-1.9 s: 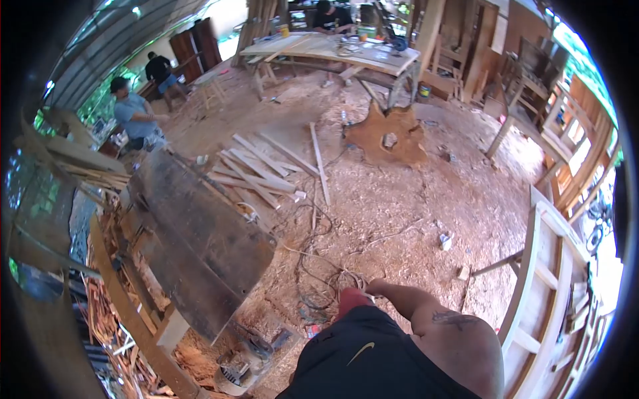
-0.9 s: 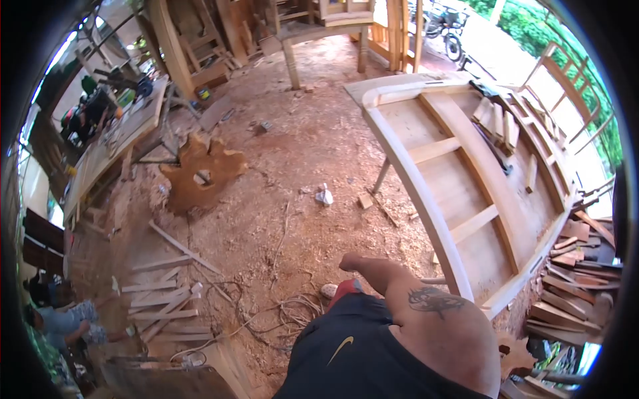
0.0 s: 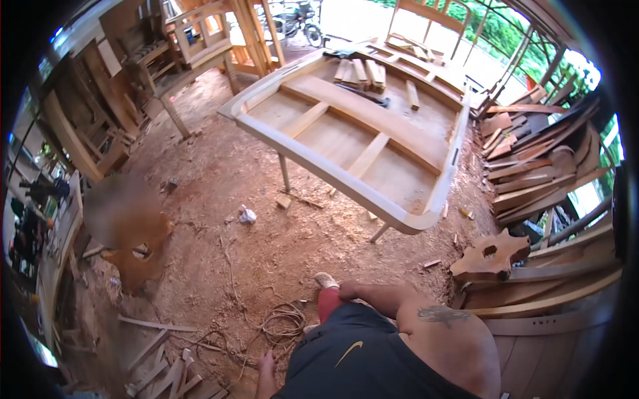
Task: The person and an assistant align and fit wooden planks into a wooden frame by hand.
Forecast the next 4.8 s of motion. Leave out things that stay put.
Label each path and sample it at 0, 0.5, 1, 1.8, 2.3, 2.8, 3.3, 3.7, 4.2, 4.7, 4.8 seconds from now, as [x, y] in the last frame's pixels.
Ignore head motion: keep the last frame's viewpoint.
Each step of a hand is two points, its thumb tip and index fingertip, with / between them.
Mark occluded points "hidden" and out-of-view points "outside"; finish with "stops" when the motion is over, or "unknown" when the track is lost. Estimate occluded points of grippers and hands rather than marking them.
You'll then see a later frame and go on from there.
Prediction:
left hand: [269, 350]/[272, 353] [302, 356]/[301, 358] [360, 311]/[358, 314] [385, 334]/[385, 335] [402, 233]/[395, 235] [398, 206]/[384, 214] stops
right hand: [342, 296]/[345, 296] [352, 264]/[345, 261] [431, 158]/[431, 153] [435, 164]/[438, 161] [380, 151]/[372, 143] [376, 161]/[367, 155] [442, 146]/[437, 138] stops

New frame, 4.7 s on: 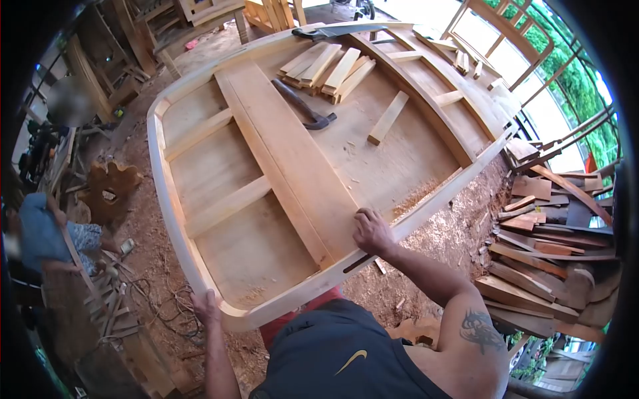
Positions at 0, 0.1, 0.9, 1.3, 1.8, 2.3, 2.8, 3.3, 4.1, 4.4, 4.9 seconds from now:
left hand: [209, 290]/[198, 290] [210, 291]/[198, 290] [209, 291]/[200, 290] [208, 291]/[199, 290] [209, 291]/[201, 292] [209, 291]/[201, 292] [209, 290]/[199, 290] [209, 289]/[194, 289] [319, 256]/[312, 261] stops

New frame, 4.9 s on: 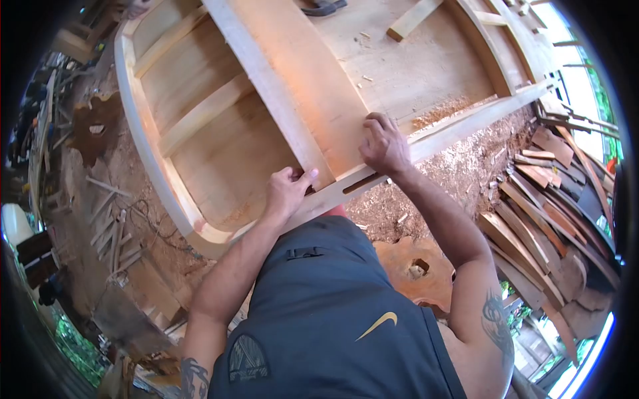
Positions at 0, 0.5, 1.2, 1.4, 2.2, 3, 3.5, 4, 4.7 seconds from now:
long pale wooden plank: [262, 80] [270, 68] [243, 49] [237, 46] [236, 45] [238, 41] [236, 38] [237, 29] [238, 40]
left hand: [313, 171]/[306, 178] [316, 170]/[311, 175] [315, 171]/[301, 172] [317, 172]/[299, 172] [318, 171]/[300, 169] [316, 172]/[298, 173] [310, 180]/[305, 171] [314, 181]/[298, 172] [309, 184]/[298, 175]
right hand: [368, 138]/[368, 125] [377, 136]/[376, 126] [372, 136]/[373, 128] [370, 137]/[370, 129] [369, 137]/[368, 133] [344, 147]/[347, 127] [292, 161]/[311, 133] [298, 140]/[309, 135] [297, 162]/[307, 131]

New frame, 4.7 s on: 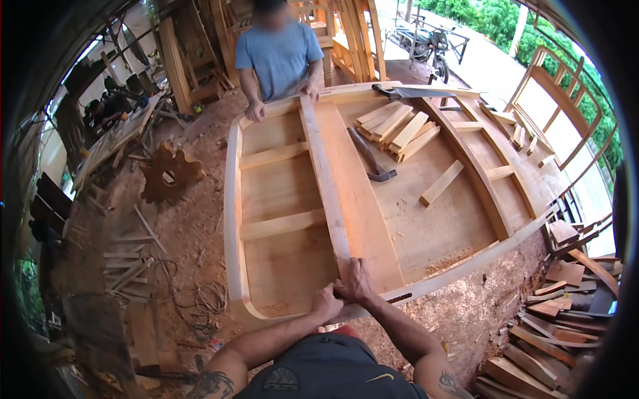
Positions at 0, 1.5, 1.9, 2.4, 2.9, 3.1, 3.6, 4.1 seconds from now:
left hand: [345, 296]/[338, 290] [348, 298]/[345, 293] [353, 299]/[346, 294] [244, 264]/[229, 253] [243, 274]/[223, 258] stops
right hand: [341, 279]/[354, 260] [343, 280]/[356, 257] [347, 283]/[357, 260] [424, 262]/[426, 260] [425, 262]/[425, 264] stops

